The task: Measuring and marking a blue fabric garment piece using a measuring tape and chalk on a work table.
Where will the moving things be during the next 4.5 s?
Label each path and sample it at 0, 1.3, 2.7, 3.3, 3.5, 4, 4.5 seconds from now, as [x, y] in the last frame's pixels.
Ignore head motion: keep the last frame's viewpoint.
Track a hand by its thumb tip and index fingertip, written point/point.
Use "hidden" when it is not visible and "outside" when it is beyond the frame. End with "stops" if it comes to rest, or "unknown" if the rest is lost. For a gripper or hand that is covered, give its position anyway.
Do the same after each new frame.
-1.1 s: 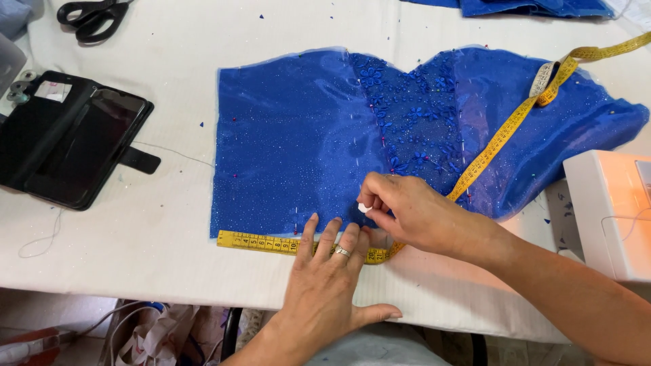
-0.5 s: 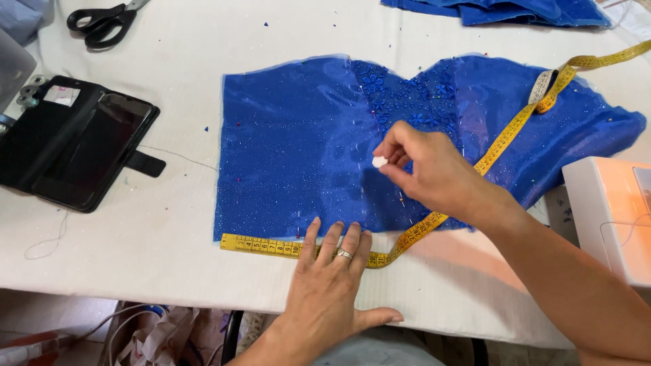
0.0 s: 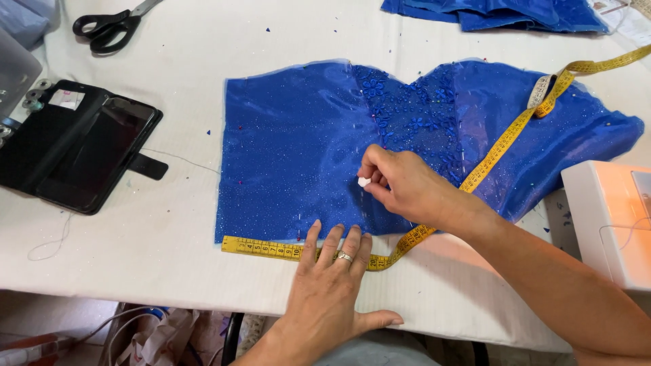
blue fabric bodice piece: [412, 140] [412, 140] [412, 155] [383, 150] [397, 151] [415, 153] [425, 157]
yellow measuring tape: [490, 160] [511, 142] [530, 196] [528, 179] [582, 155] [557, 153] [556, 159]
small white tailor's chalk: [364, 182] [432, 179] hidden hidden hidden hidden hidden
left hand: [405, 325]/[366, 237] [393, 287]/[370, 239] [251, 161]/[217, 178] [217, 162]/[199, 170] [224, 162]/[205, 178] [224, 201]/[190, 171] [346, 237]/[328, 206]
right hand: [366, 186]/[366, 178] [440, 183]/[438, 170] [579, 290]/[581, 291] outside outside [546, 246]/[536, 228] [544, 275]/[544, 271]

